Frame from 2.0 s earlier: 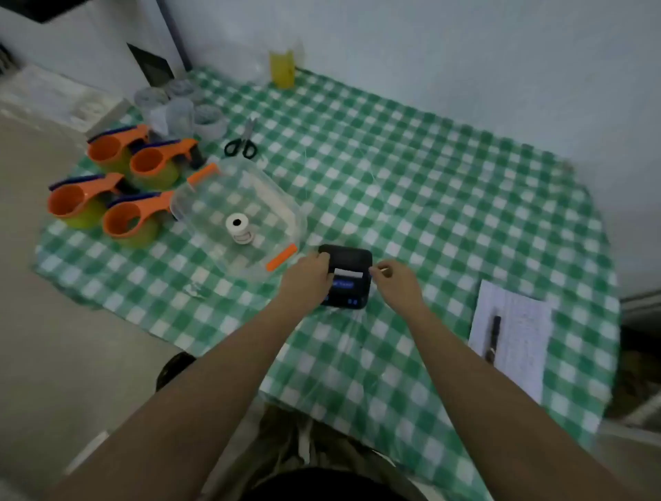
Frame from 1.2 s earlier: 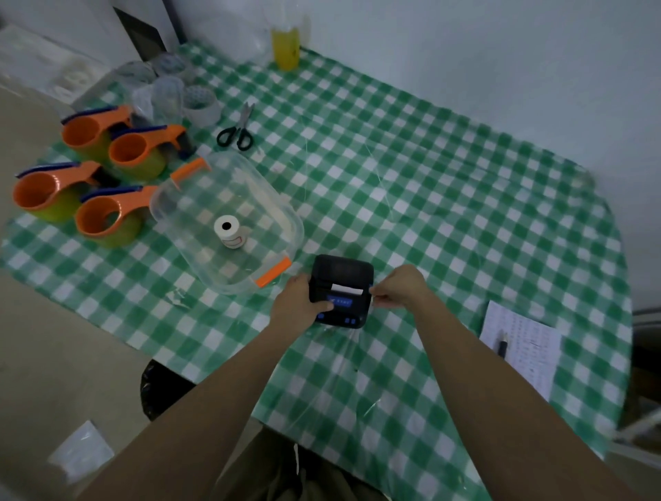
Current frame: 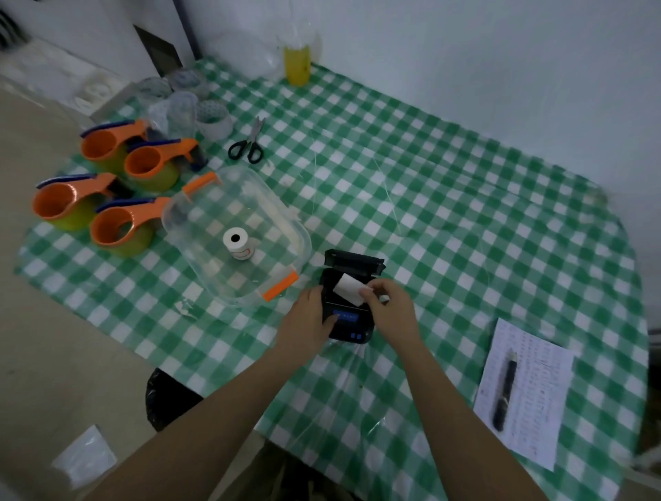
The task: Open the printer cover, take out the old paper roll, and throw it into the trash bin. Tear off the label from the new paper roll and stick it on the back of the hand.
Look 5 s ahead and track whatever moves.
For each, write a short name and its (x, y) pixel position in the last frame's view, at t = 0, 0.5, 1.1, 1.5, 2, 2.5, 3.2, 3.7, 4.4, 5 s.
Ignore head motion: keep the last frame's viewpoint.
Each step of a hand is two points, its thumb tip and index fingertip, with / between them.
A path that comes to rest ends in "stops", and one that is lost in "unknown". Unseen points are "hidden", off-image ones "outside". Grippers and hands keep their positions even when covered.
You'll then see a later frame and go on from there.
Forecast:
thin used white paper roll: (351, 289) (255, 315) (97, 430) (112, 407) hidden hidden hidden hidden hidden hidden
full white paper roll: (239, 244) (239, 244) (239, 244) (239, 244) (239, 244) (231, 238) (230, 233) (241, 225) (273, 217) (286, 221)
red-bordered white label: (244, 253) hidden hidden hidden hidden hidden (261, 233) (276, 227) (304, 222) (313, 223)
left hand: (336, 313)/(324, 288) (247, 329)/(246, 322) (71, 443)/(62, 435) (100, 418)/(90, 410) (58, 294)/(64, 292) (179, 231)/(182, 223) (222, 237)/(233, 208) (244, 235)/(237, 198) (282, 228)/(275, 188) (292, 229)/(286, 192)
right hand: (363, 290)/(364, 294) (274, 305)/(268, 308) (88, 406)/(87, 412) (108, 390)/(109, 393) (139, 270)/(139, 267) (229, 249)/(230, 228) (222, 240)/(241, 210) (255, 238)/(260, 217) (294, 220)/(286, 216) (308, 217)/(303, 219)

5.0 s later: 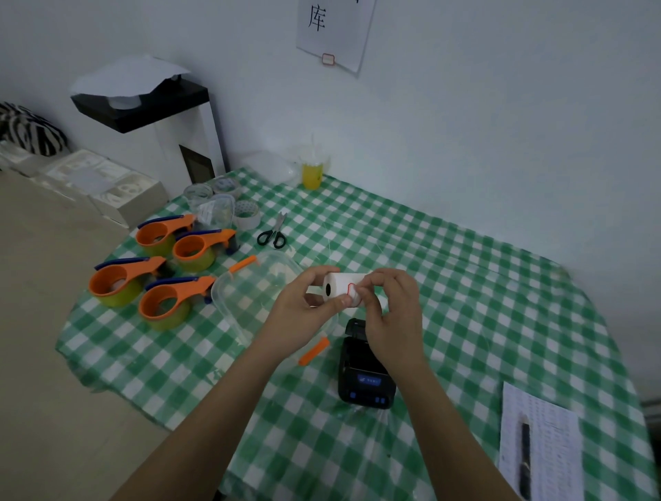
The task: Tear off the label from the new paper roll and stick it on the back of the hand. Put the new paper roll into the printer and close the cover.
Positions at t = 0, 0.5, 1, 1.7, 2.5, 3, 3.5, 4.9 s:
full white paper roll: (345, 288) (341, 291) (343, 296) (343, 308) (337, 281) (370, 333) (366, 339) (364, 354)
red-bordered white label: (353, 292) (351, 296) (350, 299) (368, 299) (321, 317) (313, 351) (316, 360) (353, 392)
left hand: (349, 294)/(342, 269) (347, 292)/(340, 275) (341, 290)/(340, 276) (337, 297)/(342, 288) (348, 271)/(334, 274) (367, 327)/(362, 310) (373, 346)/(363, 321) (357, 359)/(355, 351)
right hand: (360, 285)/(356, 287) (362, 285)/(354, 286) (357, 284)/(352, 285) (370, 282)/(362, 284) (331, 306)/(359, 286) (370, 345)/(373, 321) (381, 340)/(378, 326) (377, 361)/(375, 359)

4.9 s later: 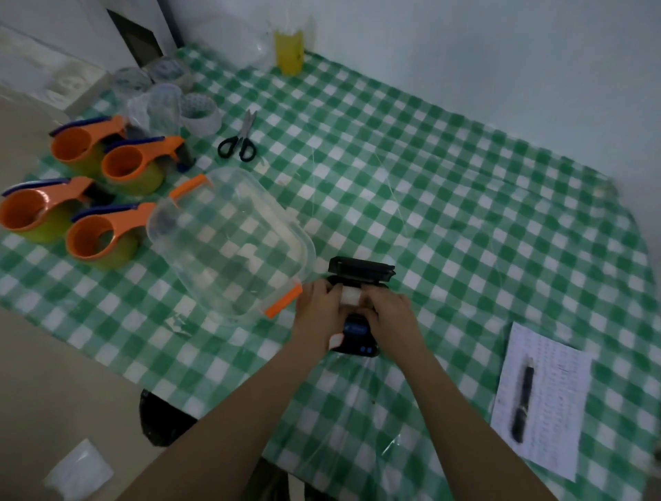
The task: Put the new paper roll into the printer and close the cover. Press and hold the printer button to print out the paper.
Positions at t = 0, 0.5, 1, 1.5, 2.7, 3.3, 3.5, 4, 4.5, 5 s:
full white paper roll: (350, 296) (352, 301) (354, 306) (353, 313) stops
red-bordered white label: (336, 340) (341, 331) (332, 336) (322, 355) (316, 362) (313, 363) stops
left hand: (341, 303)/(339, 292) (353, 288)/(366, 251) (338, 298)/(357, 277) (336, 326)/(347, 305) (341, 328)/(346, 292) (335, 344)/(329, 318) stops
right hand: (365, 306)/(363, 303) (364, 311)/(364, 314) (372, 322)/(367, 314) (371, 317)/(369, 316) (377, 318)/(369, 302) (382, 335)/(384, 309) stops

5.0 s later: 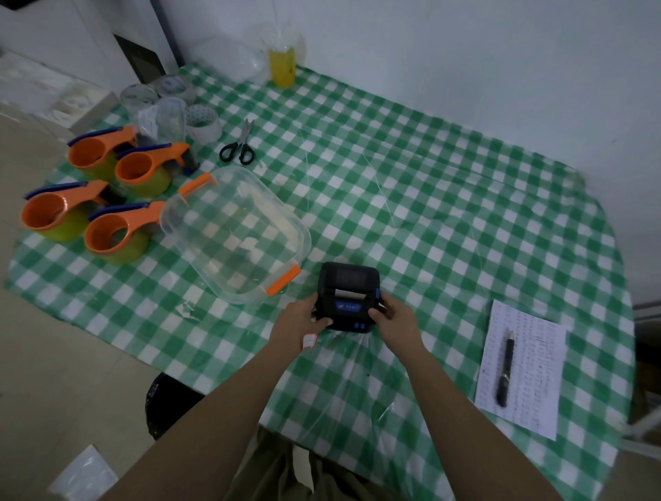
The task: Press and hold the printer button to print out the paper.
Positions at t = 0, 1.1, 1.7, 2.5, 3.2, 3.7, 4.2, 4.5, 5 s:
right hand: (372, 312)/(373, 290) (373, 311)/(377, 290) (372, 312)/(377, 290) (372, 311)/(383, 291) (367, 328)/(380, 302) stops

